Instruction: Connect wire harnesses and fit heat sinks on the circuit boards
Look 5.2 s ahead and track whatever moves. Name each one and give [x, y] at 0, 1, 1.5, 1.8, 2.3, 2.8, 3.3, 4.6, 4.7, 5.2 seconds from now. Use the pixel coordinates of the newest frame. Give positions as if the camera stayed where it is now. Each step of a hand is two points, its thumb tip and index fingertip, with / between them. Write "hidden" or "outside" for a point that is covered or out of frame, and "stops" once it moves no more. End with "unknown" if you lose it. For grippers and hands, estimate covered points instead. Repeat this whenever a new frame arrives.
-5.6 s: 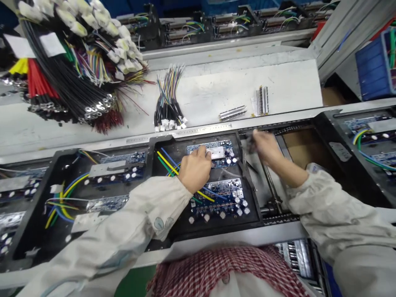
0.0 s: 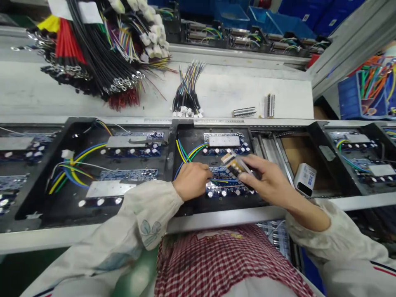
silver aluminium heat sink bar: [236, 164] [223, 179] [224, 180] [222, 180] [220, 181] [220, 180] [220, 180] [229, 179] stops
left hand: [208, 179]/[207, 180] [207, 176]/[211, 175] [206, 173]/[206, 177] [203, 180]/[203, 183] [205, 178]/[201, 185] [204, 180]/[201, 187] [205, 178]/[203, 185] [203, 183]/[218, 178] stops
right hand: [240, 175]/[234, 165] [223, 185]/[221, 173] [226, 186]/[223, 173] [223, 184]/[221, 174] [224, 182]/[219, 177] [226, 181]/[219, 178] [224, 177]/[219, 175] [248, 183]/[239, 172] stops

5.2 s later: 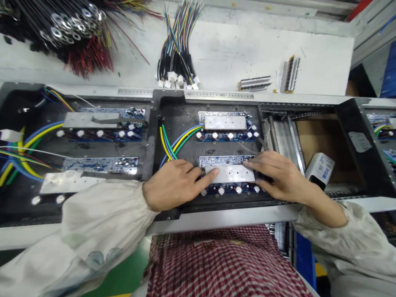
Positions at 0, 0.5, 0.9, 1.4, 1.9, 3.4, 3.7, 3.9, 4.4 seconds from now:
silver aluminium heat sink bar: [230, 174] [229, 173] [229, 175] [229, 175] [230, 177] [221, 169] [220, 171] [220, 174] [218, 174]
left hand: [196, 177]/[215, 171] [200, 177]/[217, 170] [202, 179]/[217, 170] [194, 177]/[217, 173] [196, 177]/[216, 173] [201, 176]/[213, 176] stops
right hand: [256, 178]/[243, 165] [256, 178]/[244, 163] [244, 181]/[231, 165] [243, 180]/[232, 167] [250, 178]/[238, 164] unknown

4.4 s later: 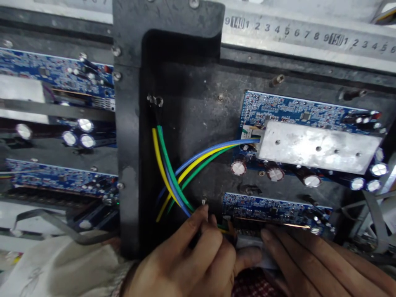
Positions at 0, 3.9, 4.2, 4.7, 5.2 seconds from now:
silver aluminium heat sink bar: [263, 252] [266, 251] [272, 260] [268, 248] [267, 247]
left hand: [237, 268]/[253, 252] [238, 267]/[254, 244] [234, 257]/[257, 240] [215, 229]/[253, 224] [219, 235]/[254, 228]
right hand: [295, 270]/[263, 243] [284, 269]/[260, 240] [277, 280]/[269, 233] [281, 277]/[267, 240] [277, 266]/[262, 235]

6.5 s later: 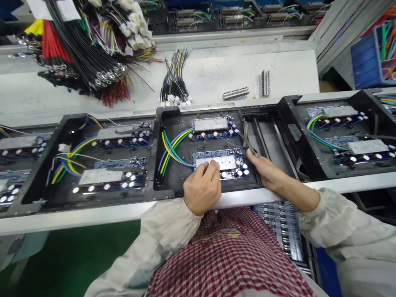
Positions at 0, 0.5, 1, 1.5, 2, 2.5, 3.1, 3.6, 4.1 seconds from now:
left hand: [218, 175]/[220, 165] [218, 169]/[219, 167] [220, 169]/[219, 167] [219, 170]/[219, 166] [221, 167]/[219, 169] [220, 167]/[219, 170] [217, 169]/[219, 168] [216, 173]/[220, 166] [201, 157]/[203, 159]
right hand: [243, 151]/[236, 161] [241, 154]/[236, 163] [240, 177]/[242, 170] [231, 184]/[237, 170] [231, 184]/[237, 170] [234, 167]/[223, 160] [232, 167]/[222, 160] [229, 164]/[219, 156] [229, 164]/[217, 158]

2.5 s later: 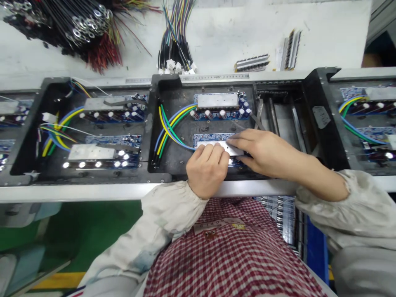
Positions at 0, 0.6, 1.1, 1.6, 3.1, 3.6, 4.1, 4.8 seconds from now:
silver aluminium heat sink bar: [221, 148] [221, 150] [219, 148] [214, 143] [219, 151] [219, 153] [219, 152] [219, 146]
left hand: [225, 152]/[223, 156] [221, 154]/[224, 154] [220, 158]/[224, 151] [203, 139]/[205, 141] unknown
right hand: [241, 153]/[229, 144] [239, 153]/[227, 144] [235, 149]/[224, 139] [236, 149]/[223, 142] [243, 145]/[234, 143] [241, 149]/[232, 144] stops

